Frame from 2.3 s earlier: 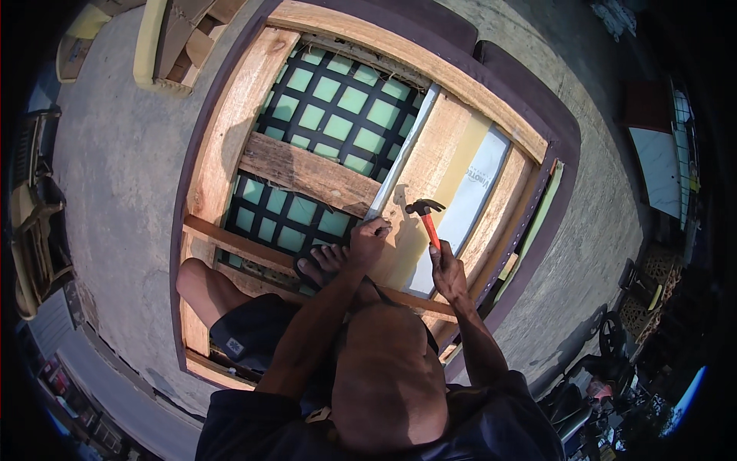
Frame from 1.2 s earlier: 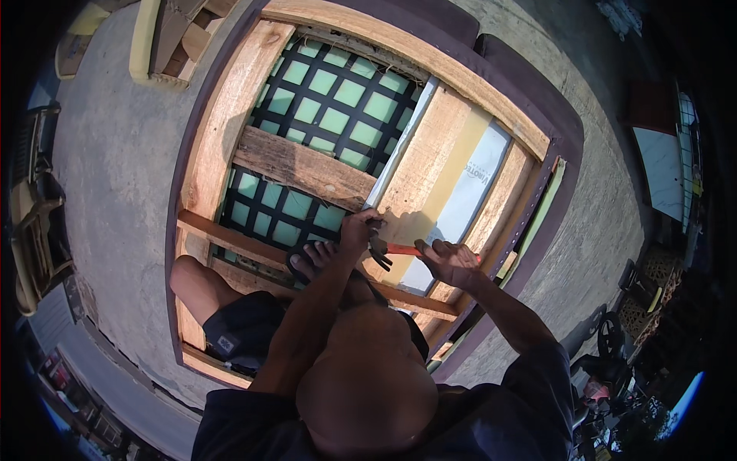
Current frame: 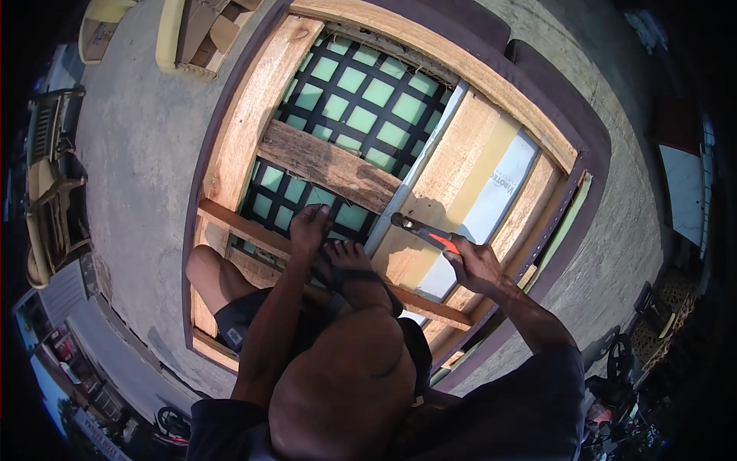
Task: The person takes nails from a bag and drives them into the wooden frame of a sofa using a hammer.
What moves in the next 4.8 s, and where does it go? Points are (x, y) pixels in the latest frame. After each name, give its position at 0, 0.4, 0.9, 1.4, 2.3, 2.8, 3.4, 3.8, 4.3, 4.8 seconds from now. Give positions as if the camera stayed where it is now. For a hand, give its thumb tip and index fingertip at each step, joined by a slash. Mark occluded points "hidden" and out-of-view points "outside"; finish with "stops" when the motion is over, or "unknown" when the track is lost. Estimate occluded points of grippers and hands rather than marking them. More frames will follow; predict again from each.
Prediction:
claw hammer with orange handle: (432, 236) (437, 228) (425, 241) (456, 214) (414, 268) (410, 282) (408, 283) (428, 241) (432, 229) (423, 258)
handful of metal nails: (321, 211) (328, 210) (326, 215) (387, 206) (398, 219) (331, 201) (332, 213) (337, 216) stops
left hand: (325, 206)/(326, 207) (329, 206)/(332, 212) (332, 211)/(332, 218) (385, 206)/(377, 210) (407, 225)/(398, 224) (339, 201)/(330, 210) (339, 211)/(331, 219) (342, 216)/(333, 220) stops
right hand: (446, 250)/(446, 241) (434, 252)/(436, 253) (451, 257)/(441, 243) (457, 239)/(460, 231) (449, 257)/(438, 244) (444, 258)/(435, 250) (447, 265)/(430, 256) (460, 248)/(446, 235) (461, 238)/(449, 230) (453, 248)/(439, 243)

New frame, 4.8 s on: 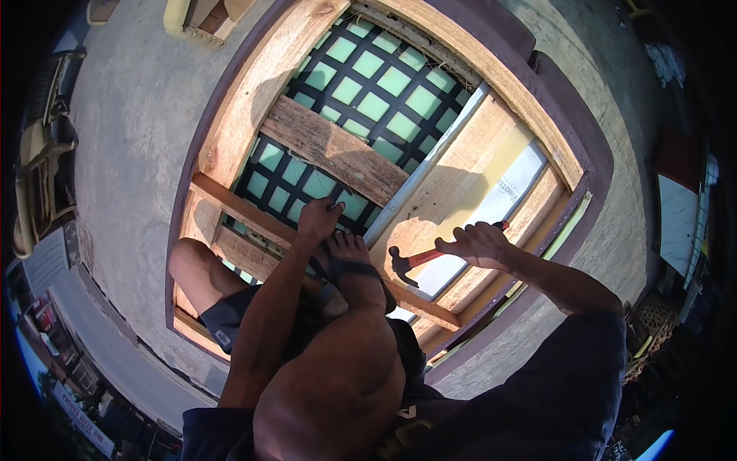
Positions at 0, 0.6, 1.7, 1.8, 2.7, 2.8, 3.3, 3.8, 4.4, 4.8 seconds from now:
claw hammer with orange handle: (423, 257) (426, 233) (420, 265) (439, 227) (395, 171) (380, 154) (375, 141) (333, 145) (343, 139) (339, 149)
handful of metal nails: (337, 204) (333, 204) (324, 196) (325, 198) (293, 181) (286, 177) (277, 160) (247, 119) (267, 92) (270, 94)
left hand: (343, 205)/(332, 204) (339, 200)/(330, 204) (325, 193)/(326, 204) (323, 191)/(328, 202) (293, 173)/(295, 176) (286, 170)/(289, 173) (279, 152)/(287, 155) (251, 115)/(253, 113) (266, 91)/(268, 89) (271, 91)/(273, 88)
right hand: (454, 250)/(441, 243) (455, 239)/(448, 228) (437, 249)/(446, 242) (447, 241)/(454, 235) (397, 197)/(391, 207) (387, 182)/(384, 191) (381, 160)/(388, 172) (338, 165)/(348, 174) (344, 161)/(354, 175) (341, 170)/(353, 183)

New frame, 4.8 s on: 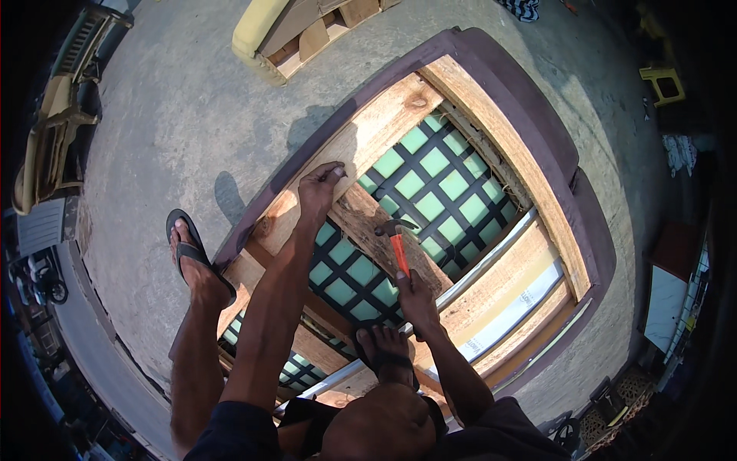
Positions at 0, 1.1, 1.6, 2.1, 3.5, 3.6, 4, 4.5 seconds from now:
claw hammer with orange handle: (398, 249) (367, 182) (376, 185) (395, 217) (394, 247) stops
handful of metal nails: (339, 172) (342, 173) (337, 175) (325, 213) hidden hidden hidden hidden
left hand: (341, 169)/(342, 165) (344, 172)/(343, 165) (338, 177)/(338, 171) (327, 201)/(332, 213) (320, 145)/(309, 158) (322, 145)/(311, 162) (324, 142)/(317, 158) (323, 141)/(313, 150)
right hand: (400, 272)/(403, 281) (371, 204)/(381, 204) (375, 209)/(387, 215) (394, 241)/(399, 247) (364, 172)/(374, 163) (363, 163)/(367, 158) (366, 161)/(355, 154) (366, 160)/(353, 157)

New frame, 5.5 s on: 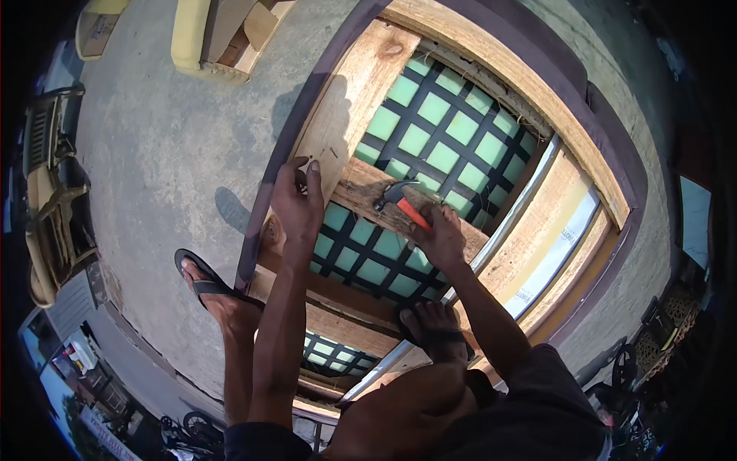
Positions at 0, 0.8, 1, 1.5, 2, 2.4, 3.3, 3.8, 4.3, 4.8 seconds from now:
claw hammer with orange handle: (410, 211) (402, 213) (401, 213) (403, 213) (403, 213) (404, 212) (414, 196) (352, 134) (340, 153) (356, 150)
handful of metal nails: (306, 167) (337, 161) (332, 167) (335, 163) (312, 162) (296, 156) (310, 144) (316, 144) (318, 143) hidden
left hand: (313, 161)/(300, 152) (341, 156)/(337, 150) (333, 163)/(334, 157) (342, 163)/(337, 156) (315, 157)/(312, 154) (297, 151)/(295, 145) (315, 140)/(310, 133) (317, 145)/(316, 132) (322, 144)/(318, 135) (264, 158)/(269, 167)
right hand: (416, 229)/(427, 212) (410, 231)/(418, 214) (410, 232)/(417, 215) (411, 231)/(417, 214) (411, 232)/(418, 215) (412, 231)/(419, 216) (419, 215)/(427, 197) (383, 189)/(384, 165) (383, 194)/(386, 165) (381, 187)/(390, 170)

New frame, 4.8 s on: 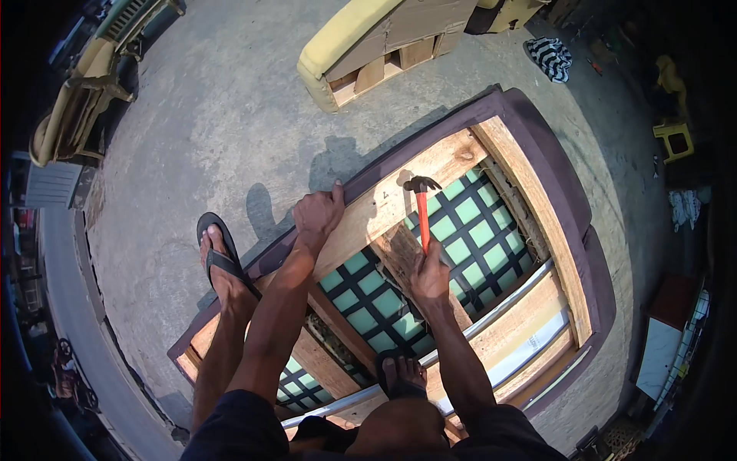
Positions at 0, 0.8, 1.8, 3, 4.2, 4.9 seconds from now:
claw hammer with orange handle: (423, 211) (469, 231) (423, 258) (435, 237) (379, 230) (371, 223)
handful of metal nails: hidden hidden (339, 238) (408, 275) (351, 225) (333, 255)
left hand: (337, 181)/(332, 190) (343, 177)/(332, 196) (343, 234)/(343, 227) (405, 268)/(410, 264) (355, 224)/(355, 215) (341, 253)/(335, 244)
right hand: (425, 245)/(435, 236) (429, 250)/(436, 238) (425, 289)/(426, 287) (420, 273)/(421, 288) (406, 251)/(407, 238) (407, 253)/(405, 239)

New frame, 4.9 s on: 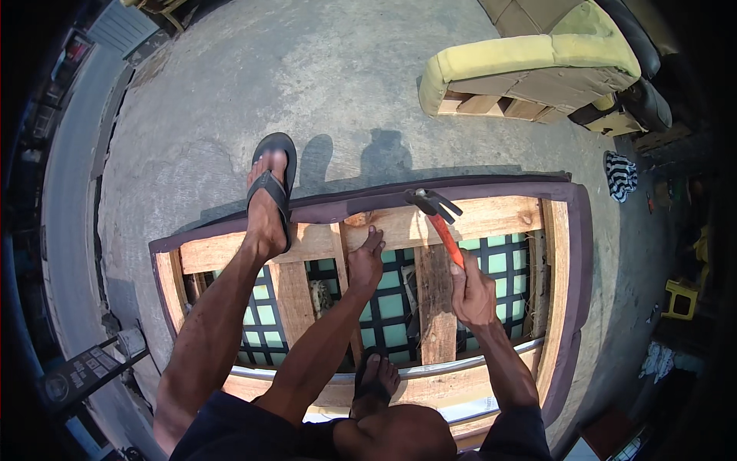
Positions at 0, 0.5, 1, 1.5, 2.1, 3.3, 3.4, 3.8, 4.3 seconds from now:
claw hammer with orange handle: (443, 232) (426, 235) (443, 237) (438, 234) (444, 232) (334, 278) (326, 306) (321, 278) (311, 266)
handful of metal nails: (378, 239) (374, 237) (374, 237) (354, 330) (290, 321) (311, 230) (319, 234) (308, 233) (309, 227)
left hand: (386, 241)/(384, 230) (382, 234)/(379, 223) (381, 235)/(376, 227) (355, 325)/(360, 325) (289, 317)/(294, 311) (314, 235)/(318, 231) (316, 237)/(320, 231) (308, 234)/(312, 228) (310, 233)/(308, 222)
right hand: (461, 273)/(463, 260) (447, 267)/(453, 258) (449, 263)/(454, 262) (441, 263)/(447, 262) (446, 259)/(452, 261) (328, 324)/(356, 339) (316, 343)/(341, 357) (300, 309)/(313, 308) (294, 293)/(307, 289)

